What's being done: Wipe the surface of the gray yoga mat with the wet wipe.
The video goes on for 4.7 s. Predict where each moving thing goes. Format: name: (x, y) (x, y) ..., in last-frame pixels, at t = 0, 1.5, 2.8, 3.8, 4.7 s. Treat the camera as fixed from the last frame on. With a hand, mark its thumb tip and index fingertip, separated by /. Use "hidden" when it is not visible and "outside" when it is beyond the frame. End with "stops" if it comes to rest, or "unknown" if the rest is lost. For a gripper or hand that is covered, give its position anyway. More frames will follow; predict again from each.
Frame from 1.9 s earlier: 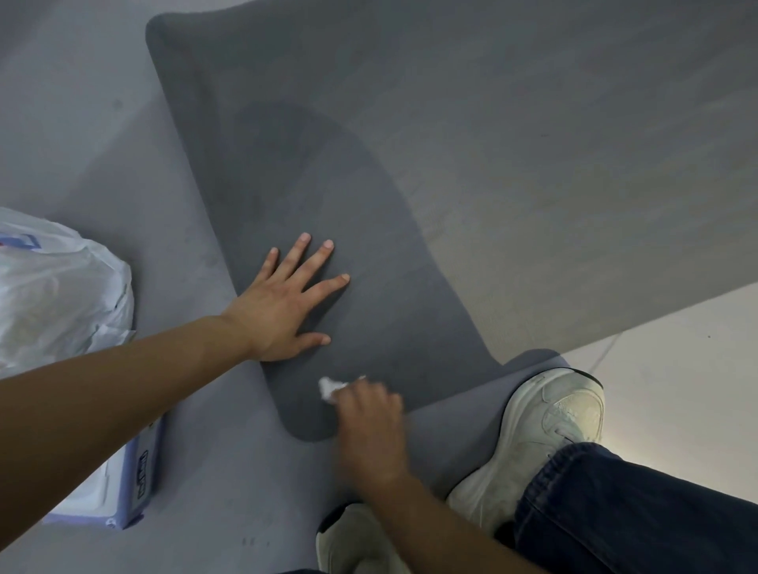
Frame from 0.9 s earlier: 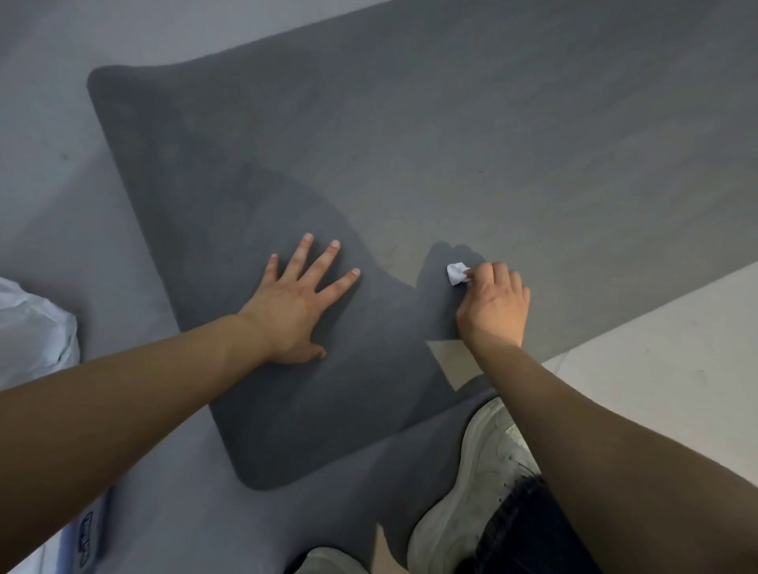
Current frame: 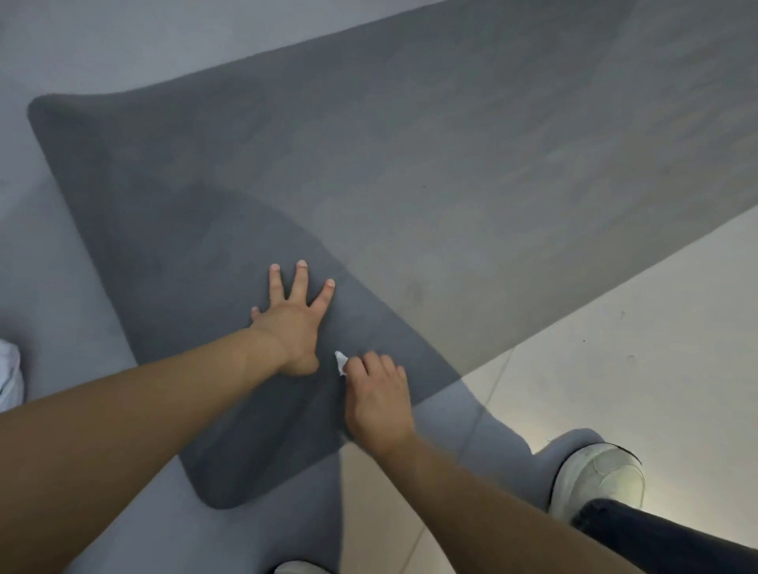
white wet wipe: (342, 362) (441, 277) (436, 204) (310, 216) (401, 176)
left hand: (307, 357)/(328, 280) (366, 320)/(324, 249) (348, 320)/(307, 241) (291, 219)/(285, 170) (295, 221)/(258, 133)
right hand: (356, 378)/(355, 380) (460, 297)/(458, 291) (450, 215)/(452, 213) (322, 231)/(319, 233) (414, 181)/(411, 178)

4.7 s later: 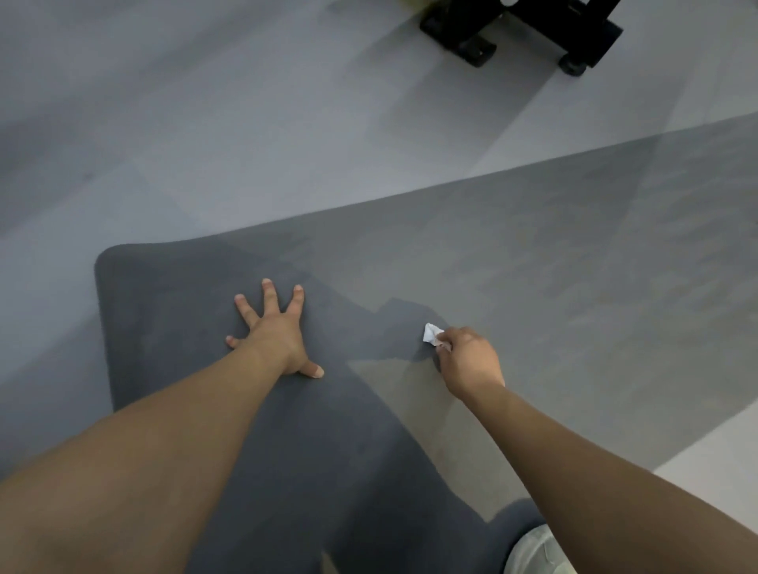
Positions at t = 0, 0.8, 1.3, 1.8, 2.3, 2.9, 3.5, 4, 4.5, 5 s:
white wet wipe: (434, 335) (449, 301) (419, 288) (322, 305) (319, 278) (329, 237) (294, 231) (396, 209) (426, 310) (517, 323)
left hand: (326, 380)/(302, 288) (327, 378)/(303, 285) (325, 375)/(302, 284) (309, 355)/(297, 277) (310, 352)/(300, 255) (311, 351)/(301, 254) (310, 350)/(298, 256) (311, 349)/(299, 252) (313, 350)/(302, 275) (411, 333)/(394, 298)
right hand: (447, 343)/(443, 336) (464, 313)/(461, 314) (434, 305)/(435, 299) (342, 317)/(338, 314) (334, 303)/(329, 288) (342, 256)/(342, 251) (306, 246)/(303, 236) (406, 214)/(408, 205) (436, 294)/(421, 283) (548, 310)/(510, 277)

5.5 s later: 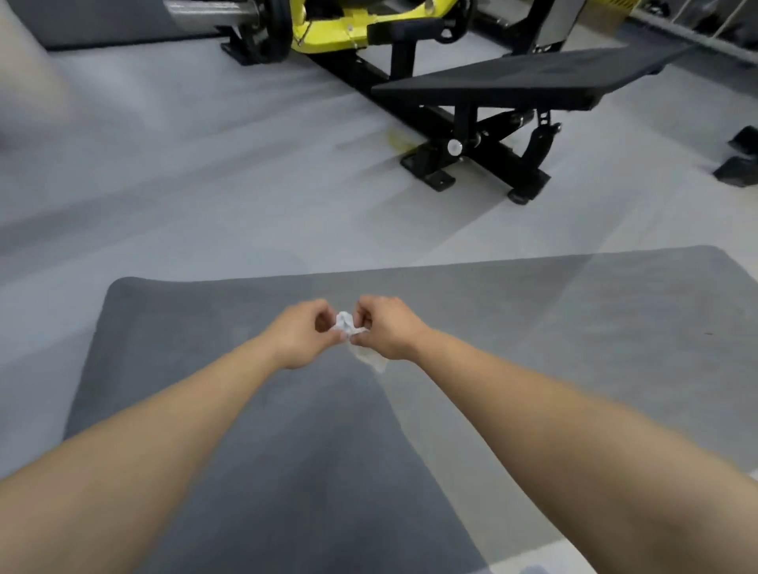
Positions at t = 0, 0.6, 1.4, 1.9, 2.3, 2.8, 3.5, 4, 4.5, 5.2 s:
white wet wipe: (353, 334) (404, 291) (443, 288) (442, 256) (424, 248) (420, 263) (457, 291) (420, 267) (424, 266) (422, 255)
left hand: (346, 333)/(332, 329) (378, 282)/(389, 279) (448, 298)/(435, 301) (413, 240)/(422, 244) (384, 237)/(395, 248) (377, 226)/(391, 237) (449, 270)/(450, 270) (392, 236)/(356, 213) (405, 253)/(411, 227) (396, 237)/(397, 250)
right hand: (354, 338)/(360, 326) (414, 296)/(413, 295) (447, 267)/(445, 273) (462, 249)/(472, 268) (456, 225)/(437, 239) (451, 233)/(470, 260) (439, 233)/(434, 260) (443, 243)/(434, 230) (444, 248)/(433, 234) (447, 237)/(448, 242)

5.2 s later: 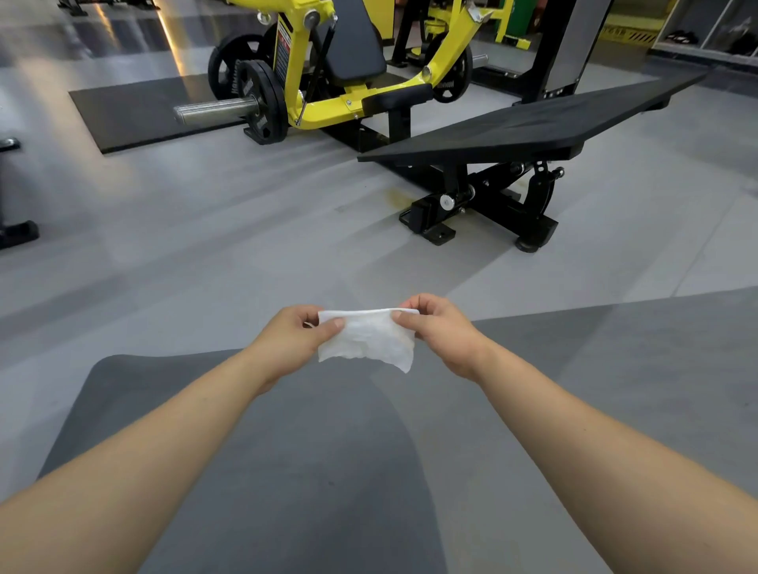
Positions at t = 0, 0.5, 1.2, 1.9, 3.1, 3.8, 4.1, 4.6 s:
white wet wipe: (367, 336) (367, 334) (373, 313) (364, 332) (366, 319) (383, 386) (366, 343) (326, 349)
left hand: (338, 319)/(341, 331) (343, 320)/(342, 324) (368, 326)/(374, 298) (354, 328)/(349, 329) (359, 340)/(345, 329) (318, 441)/(304, 370) (310, 437)/(302, 360) (310, 431)/(305, 355)
right hand: (394, 315)/(398, 320) (384, 330)/(383, 327) (377, 309)/(361, 317) (369, 339)/(364, 332) (365, 330)/(365, 329) (386, 385)/(389, 392) (371, 349)/(373, 349) (335, 362)/(329, 358)

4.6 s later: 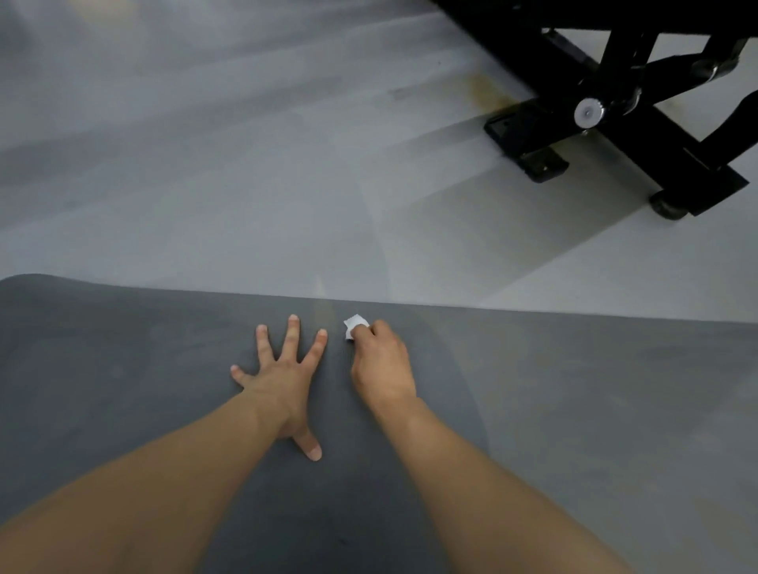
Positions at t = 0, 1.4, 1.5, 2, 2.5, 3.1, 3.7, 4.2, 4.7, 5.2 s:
white wet wipe: (355, 325) (434, 326) (495, 328) (377, 361) (363, 387) (405, 410) (440, 428) (529, 451) (509, 497) (399, 532)
left hand: (320, 463)/(323, 331) (324, 462)/(327, 326) (324, 462)/(327, 326) (322, 460)/(325, 325) (315, 452)/(329, 337) (344, 483)/(342, 380) (347, 481)/(363, 397) (365, 533)/(365, 404) (363, 526)/(398, 453) (365, 524)/(386, 469)
right hand: (368, 349)/(358, 338) (453, 342)/(447, 330) (514, 352)/(509, 336) (401, 381)/(390, 365) (381, 409)/(370, 385) (419, 439)/(403, 416) (453, 458)/(440, 434) (538, 486)/(528, 463) (525, 526)/(514, 503) outside/(406, 544)

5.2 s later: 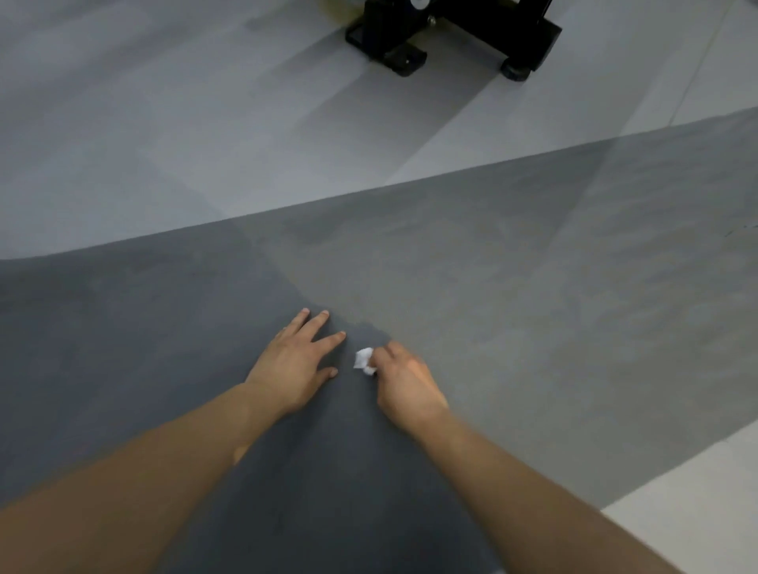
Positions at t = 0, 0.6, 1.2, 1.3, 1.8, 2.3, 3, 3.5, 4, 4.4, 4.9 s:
white wet wipe: (365, 360) (356, 400) (359, 426) (384, 419) (406, 428) (512, 409) (504, 438) (539, 459) (428, 534) (484, 493) (604, 481)
left hand: (337, 366)/(343, 326) (341, 390)/(344, 325) (347, 416)/(380, 367) (348, 416)/(382, 372) (375, 428)/(385, 384) (383, 429)/(413, 390) (373, 502)/(429, 406) (418, 462)/(428, 412) (430, 457)/(442, 401) (428, 461)/(471, 394) (483, 440)/(467, 398)
right hand: (389, 379)/(373, 367) (377, 430)/(367, 415) (371, 457)/(362, 443) (403, 443)/(390, 428) (423, 451)/(413, 438) (532, 435)/(516, 418) (521, 466)/(507, 452) (563, 487)/(540, 468) (448, 567)/(436, 548) (502, 524)/(486, 505) (629, 521)/(610, 498)

